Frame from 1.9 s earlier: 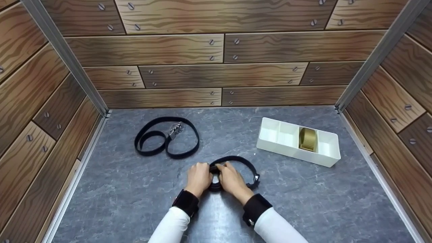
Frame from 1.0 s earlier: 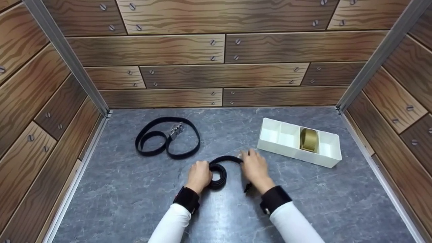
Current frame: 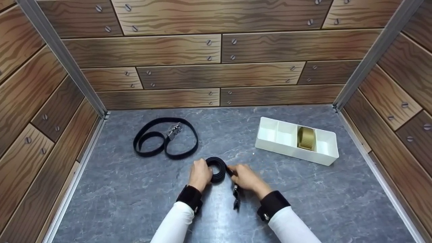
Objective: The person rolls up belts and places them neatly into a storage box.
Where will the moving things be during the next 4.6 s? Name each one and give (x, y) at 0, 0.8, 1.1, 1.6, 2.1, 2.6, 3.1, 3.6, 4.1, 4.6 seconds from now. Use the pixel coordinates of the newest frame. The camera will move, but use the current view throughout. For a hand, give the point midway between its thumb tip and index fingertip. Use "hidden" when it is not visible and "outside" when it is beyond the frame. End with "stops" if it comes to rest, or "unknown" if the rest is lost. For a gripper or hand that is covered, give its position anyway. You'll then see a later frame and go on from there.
black belt with small dark buckle: (221, 171) (220, 171) (221, 173) (221, 170) (221, 154) (221, 154) (220, 155) (222, 159) (232, 160) (256, 146)
left hand: (214, 169) (219, 169) (220, 169) (218, 164) (220, 157) (221, 157) (220, 157) (223, 160) (232, 160) (233, 175)
right hand: (235, 172) (232, 167) (231, 166) (234, 165) (233, 155) (233, 155) (230, 156) (233, 158) (242, 157) (265, 145)

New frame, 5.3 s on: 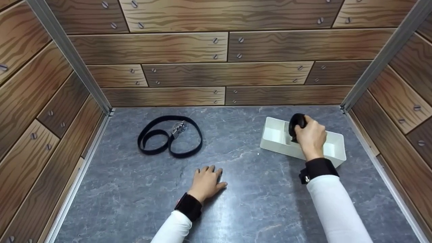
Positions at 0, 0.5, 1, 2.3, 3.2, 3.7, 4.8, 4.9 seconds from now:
black belt with small dark buckle: (296, 124) (289, 129) (289, 129) (292, 134) stops
black belt with large silver buckle: (170, 136) (170, 136) (170, 136) (172, 138) (206, 149) (216, 150) (225, 159) (225, 158)
left hand: (230, 178) (230, 178) (230, 178) (206, 161) (215, 166) (197, 173) (225, 199) (223, 195)
right hand: (305, 124) (297, 131) (295, 133) (243, 166) (244, 174) (259, 169) (232, 171) (233, 171)

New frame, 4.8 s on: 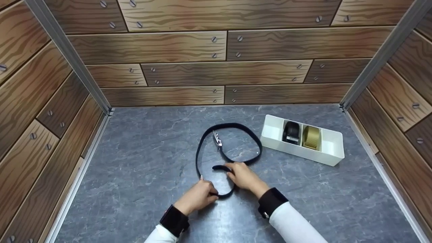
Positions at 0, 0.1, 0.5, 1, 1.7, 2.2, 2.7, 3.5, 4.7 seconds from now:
left hand: (224, 198) (222, 194) (210, 185) (206, 174) (215, 176) (214, 175) (218, 179) (212, 177) (213, 174)
right hand: (232, 169) (232, 170) (233, 169) (230, 176) (221, 183) (221, 179) (222, 178) (222, 177) (225, 175)

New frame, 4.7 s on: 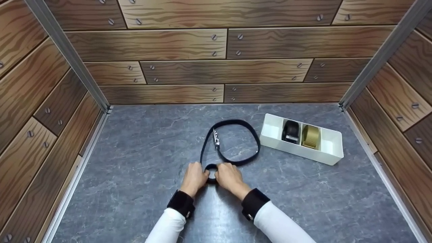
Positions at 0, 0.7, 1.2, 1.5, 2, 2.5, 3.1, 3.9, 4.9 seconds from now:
black belt with large silver buckle: (223, 157) (223, 158) (223, 160) (223, 159) (223, 161) (222, 157) (217, 151) (217, 154) (220, 157)
left hand: (212, 173) (213, 174) (212, 175) (213, 175) (214, 174) (208, 172) (190, 172) (200, 173) (206, 175)
right hand: (225, 174) (223, 175) (222, 173) (225, 175) (223, 176) (234, 163) (261, 164) (232, 169) (218, 174)

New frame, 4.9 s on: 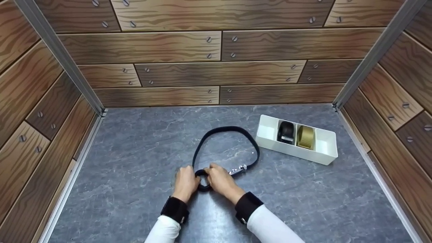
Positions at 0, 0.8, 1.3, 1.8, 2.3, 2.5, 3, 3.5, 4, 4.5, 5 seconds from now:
black belt with large silver buckle: (216, 159) (216, 161) (216, 161) (215, 161) (215, 162) (216, 162) (215, 164) (216, 166) (217, 167) (206, 161) (206, 162)
left hand: (203, 177) (205, 177) (205, 178) (203, 177) (203, 176) (204, 177) (205, 176) (208, 175) (207, 174) (195, 173) (195, 174)
right hand: (214, 175) (214, 175) (216, 176) (215, 176) (214, 174) (215, 177) (215, 175) (219, 175) (227, 168) (245, 175) (244, 176)

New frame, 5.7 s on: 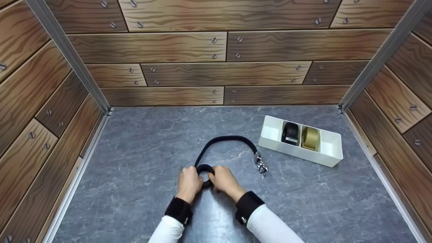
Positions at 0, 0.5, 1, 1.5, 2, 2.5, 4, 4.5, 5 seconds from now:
black belt with large silver buckle: (213, 165) (212, 168) (213, 171) (216, 171) (217, 171) (215, 173) stops
left hand: (204, 178) (205, 176) (208, 179) (213, 177) stops
right hand: (216, 177) (217, 177) (216, 179) (224, 180) (227, 180) (224, 178) (225, 181) (226, 184) (225, 179)

